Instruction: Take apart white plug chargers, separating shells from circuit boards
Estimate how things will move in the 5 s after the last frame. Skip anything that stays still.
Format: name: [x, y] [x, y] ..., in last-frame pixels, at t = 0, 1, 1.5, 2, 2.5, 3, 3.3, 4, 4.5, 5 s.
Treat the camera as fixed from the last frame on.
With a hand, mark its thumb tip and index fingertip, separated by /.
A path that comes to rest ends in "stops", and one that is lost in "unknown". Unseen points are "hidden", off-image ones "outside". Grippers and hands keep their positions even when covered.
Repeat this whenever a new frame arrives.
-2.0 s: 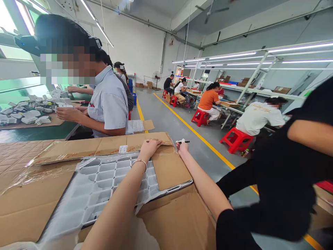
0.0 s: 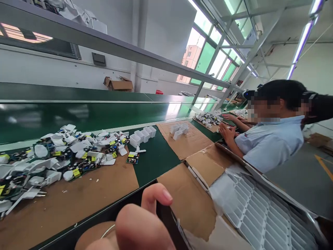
large cardboard box: [245, 205] [238, 226] [249, 223] [238, 231] [231, 221] [228, 217] [227, 218] [225, 214] [230, 223] [235, 221]

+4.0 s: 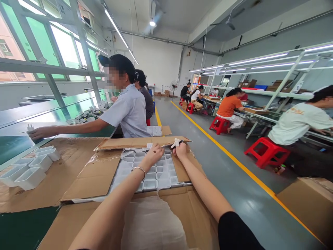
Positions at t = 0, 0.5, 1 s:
left hand: [165, 155]/[163, 154] [150, 141]/[149, 136] [137, 142]/[135, 140]
right hand: [174, 139]/[173, 147] [181, 137]/[177, 146] [181, 137]/[178, 144]

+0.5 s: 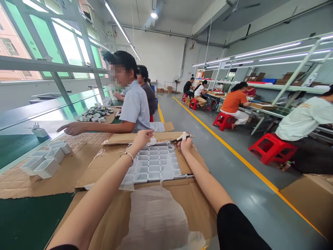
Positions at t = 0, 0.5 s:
left hand: [153, 136]/[152, 131] [140, 137]/[139, 135]

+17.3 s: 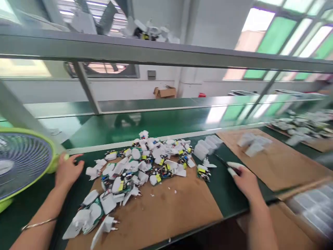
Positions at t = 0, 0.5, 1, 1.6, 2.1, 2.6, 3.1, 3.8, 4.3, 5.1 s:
white charger shell: [201, 151] [201, 151] [201, 151] [200, 150] [155, 137] [97, 156] [95, 156] [98, 159] stops
circuit board with white plug: [144, 137] [144, 137] [144, 137] [144, 137] [144, 137] [144, 137] [144, 130] [176, 135] [180, 135] [183, 142]
right hand: [225, 160]/[226, 158] [212, 144]/[213, 128] [203, 140]/[209, 131] [206, 146]/[203, 142] [174, 134]/[171, 135] [125, 130]/[129, 127] [142, 128]/[144, 128] [185, 135]/[184, 138] [185, 137]/[186, 137] [187, 145]/[181, 144]

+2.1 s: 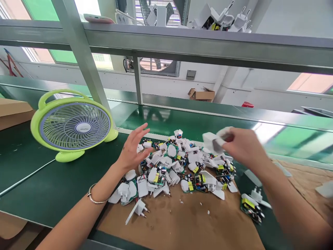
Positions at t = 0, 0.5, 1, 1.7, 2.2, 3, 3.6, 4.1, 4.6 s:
white charger shell: [212, 143] [141, 143] [139, 142] [139, 145] [138, 143] [139, 145] [140, 146] [141, 147] [159, 149]
circuit board with white plug: [178, 135] [178, 135] [181, 129] [221, 146] [230, 148] [224, 155] [220, 145] [214, 153] [216, 140]
left hand: [150, 146]/[149, 130] [141, 145]/[139, 133] [139, 143]/[137, 132] [140, 145]/[139, 134] [140, 145]/[138, 134] [140, 147]/[138, 135] [141, 147]/[141, 136] [143, 148]/[141, 136] [158, 160]/[155, 132]
right hand: [220, 145]/[216, 144] [164, 124]/[167, 123] [179, 126]/[181, 128] [235, 149]/[234, 153] [238, 153]/[240, 154] [230, 162]/[222, 157] [231, 153]/[222, 149] [218, 157]/[217, 153] [229, 153]/[225, 146]

